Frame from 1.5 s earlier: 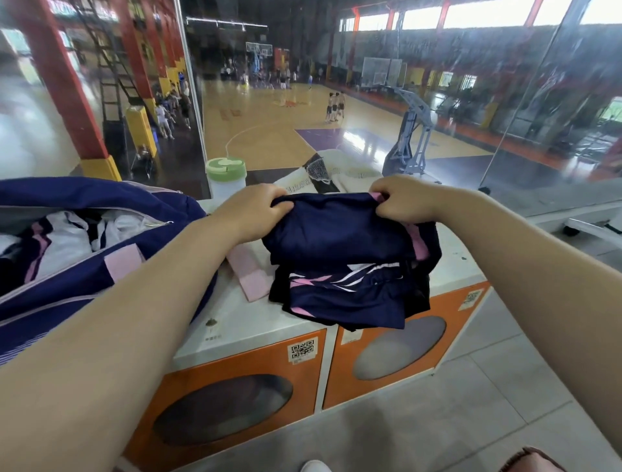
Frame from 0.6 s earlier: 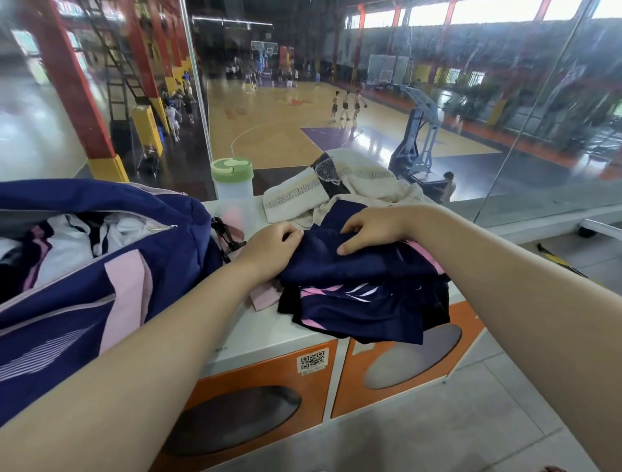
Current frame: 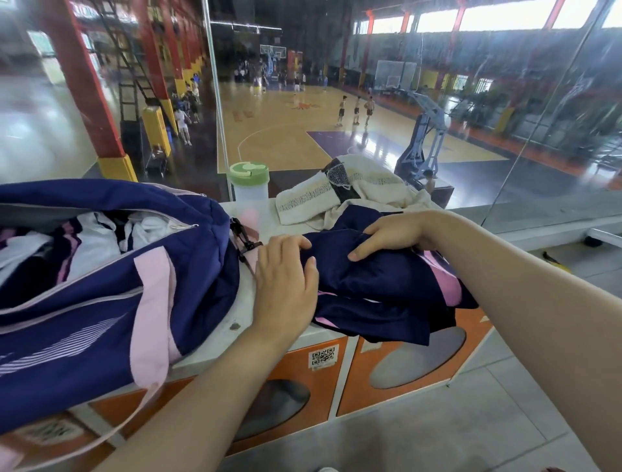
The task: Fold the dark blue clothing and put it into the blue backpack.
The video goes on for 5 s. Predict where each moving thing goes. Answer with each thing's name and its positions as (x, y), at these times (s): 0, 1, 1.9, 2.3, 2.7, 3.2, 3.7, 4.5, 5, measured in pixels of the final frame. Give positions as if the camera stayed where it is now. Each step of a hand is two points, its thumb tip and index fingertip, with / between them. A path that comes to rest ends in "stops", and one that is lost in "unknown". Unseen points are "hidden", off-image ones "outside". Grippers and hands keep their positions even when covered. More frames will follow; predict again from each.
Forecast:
navy garment with pink trim: (374, 272) (137, 285) (41, 286) (28, 287) outside outside hidden hidden hidden
blue duffel bag with pink straps: (107, 292) (107, 292) (168, 294) (163, 295) (147, 302) (131, 307) (119, 308) (90, 311) (69, 310)
left hand: (309, 258)/(307, 250) (83, 240)/(75, 211) outside outside outside outside outside outside outside
right hand: (351, 261)/(357, 261) (93, 222)/(115, 235) (1, 236)/(19, 235) (27, 237)/(51, 232) outside outside outside outside (42, 241)/(70, 268)

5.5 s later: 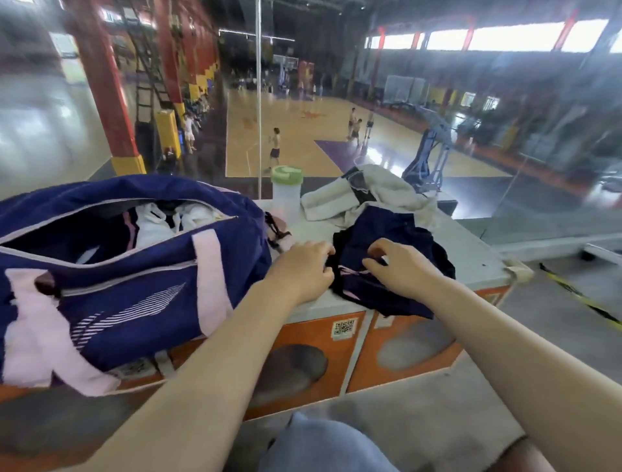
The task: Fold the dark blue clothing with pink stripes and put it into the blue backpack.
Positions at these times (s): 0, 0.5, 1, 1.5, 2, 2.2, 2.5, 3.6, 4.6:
navy garment with pink and white stripes: (389, 255) (382, 261) (381, 260) (381, 261) (386, 252) (381, 253) (371, 257) (378, 240) (322, 210)
left hand: (328, 266)/(332, 249) (349, 295)/(363, 272) (343, 250)/(356, 258) (338, 281)/(365, 264) (364, 236)/(378, 239) (354, 241)/(370, 237) (342, 235)/(357, 237) (376, 227)/(371, 222) (303, 193)/(308, 191)
right hand: (364, 260)/(368, 251) (383, 300)/(378, 279) (386, 293)/(385, 276) (375, 295)/(377, 278) (381, 294)/(394, 252) (410, 277)/(404, 264) (417, 271)/(420, 268) (401, 240)/(404, 245) (375, 208)/(382, 199)

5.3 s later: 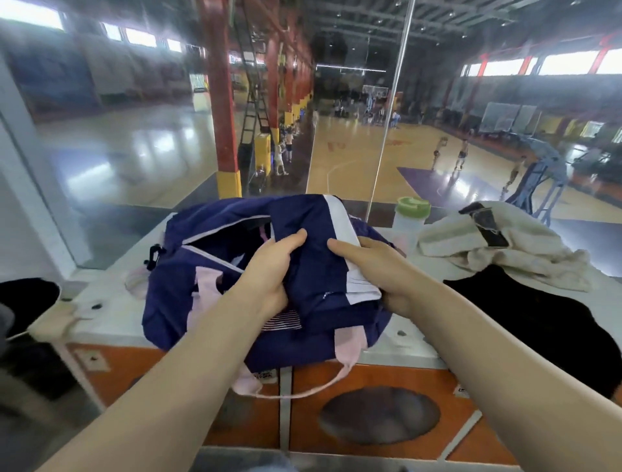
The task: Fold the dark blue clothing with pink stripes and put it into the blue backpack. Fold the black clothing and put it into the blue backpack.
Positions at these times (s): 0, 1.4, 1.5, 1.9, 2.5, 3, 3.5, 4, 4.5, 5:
navy garment with pink and white stripes: (323, 261) (281, 254) (284, 257) (286, 244) (269, 251) stops
black garment: (539, 326) (539, 326) (539, 326) (539, 326) (539, 326) (556, 341) (557, 340) (558, 326) (540, 323) (526, 303)
blue duffel bag with pink straps: (248, 287) (248, 287) (248, 287) (269, 291) (251, 285) stops
left hand: (310, 233)/(320, 229) (267, 246)/(278, 241) (281, 242)/(284, 241) (292, 257)/(294, 241) (347, 268)/(348, 256) (500, 339)/(497, 312) (490, 378)/(495, 323) (492, 337)/(489, 311) (519, 367)/(521, 326) (521, 354)/(503, 346)
right hand: (327, 244)/(322, 248) (280, 224)/(297, 249) (286, 227)/(303, 249) (326, 255)/(327, 254) (381, 272)/(381, 256) (530, 340)/(528, 318) (587, 331)/(578, 324) (588, 314)/(585, 297) (573, 327)/(588, 338) (548, 275)/(545, 272)

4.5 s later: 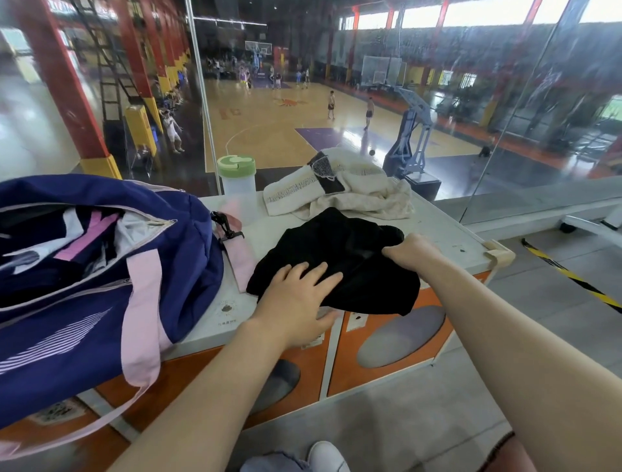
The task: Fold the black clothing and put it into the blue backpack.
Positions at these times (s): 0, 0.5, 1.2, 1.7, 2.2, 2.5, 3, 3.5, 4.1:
black garment: (340, 261) (321, 246) (299, 262) (309, 255) (301, 264) (268, 248) (76, 232) (25, 265) (26, 266)
blue duffel bag with pink straps: (95, 292) (95, 292) (95, 292) (95, 292) (95, 292) (95, 292) (95, 292) (105, 308) (113, 315)
left hand: (338, 305)/(341, 265) (340, 292)/(327, 289) (281, 236)/(265, 240) (298, 263)/(279, 249) (288, 272)/(299, 263) (251, 203)/(277, 224) (77, 195)/(71, 176) (25, 239)/(27, 211) (35, 242)/(35, 211)
right hand: (387, 253)/(400, 259) (360, 211)/(357, 209) (290, 203)/(302, 209) (333, 223)/(359, 213) (313, 224)/(331, 212) (278, 195)/(301, 186) (80, 166)/(114, 167) (152, 220)/(158, 197) (142, 195)/(136, 180)

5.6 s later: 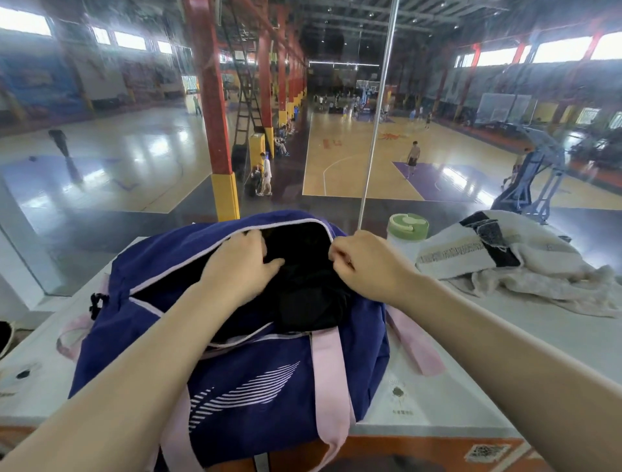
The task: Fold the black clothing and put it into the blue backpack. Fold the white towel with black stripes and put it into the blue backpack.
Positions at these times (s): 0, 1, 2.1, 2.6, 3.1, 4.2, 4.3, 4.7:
black garment: (299, 277) (297, 268) (297, 251) stops
white towel with black stripe: (491, 243) (491, 243) (491, 243) (491, 246) (489, 249) (498, 259) (495, 253) (505, 262)
left hand: (283, 255)/(266, 259) (324, 274)/(306, 244) (298, 275)/(313, 263) (446, 316)/(454, 303) (449, 353)/(446, 328) (448, 352)/(446, 327) (446, 351)/(445, 325) (473, 350)/(459, 305)
right hand: (337, 257)/(339, 267) (338, 314)/(335, 313) (354, 276)/(349, 272) (492, 283)/(489, 274) (468, 283)/(474, 277) (481, 288)/(484, 296) (500, 271)/(502, 281) (553, 265)/(554, 260)

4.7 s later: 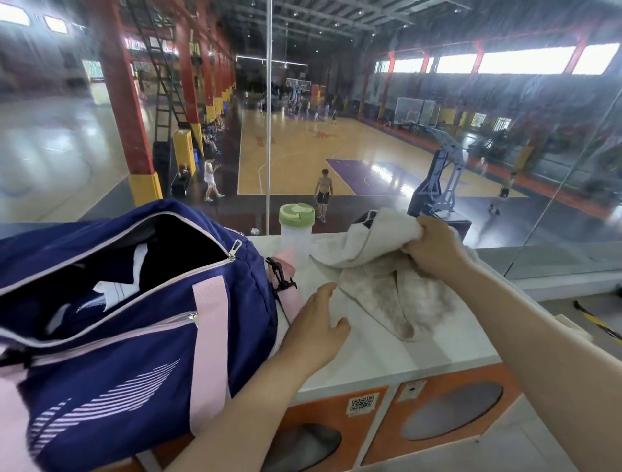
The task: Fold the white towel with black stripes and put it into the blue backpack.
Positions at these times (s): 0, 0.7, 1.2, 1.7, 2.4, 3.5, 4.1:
white towel with black stripe: (384, 241) (441, 237) (487, 347) (550, 317) (408, 342) (383, 330) (387, 332)
left hand: (346, 317)/(337, 281) (417, 258)/(394, 221) (418, 289)/(414, 280) (361, 313)/(354, 337) (286, 138)/(281, 146) (296, 295)/(298, 294) (312, 328)/(301, 324)
right hand: (406, 239)/(408, 235) (442, 179)/(435, 164) (448, 262)/(438, 256) (560, 152)/(556, 141) (617, 104)/outside (479, 311)/(471, 313) (475, 333)/(480, 317)

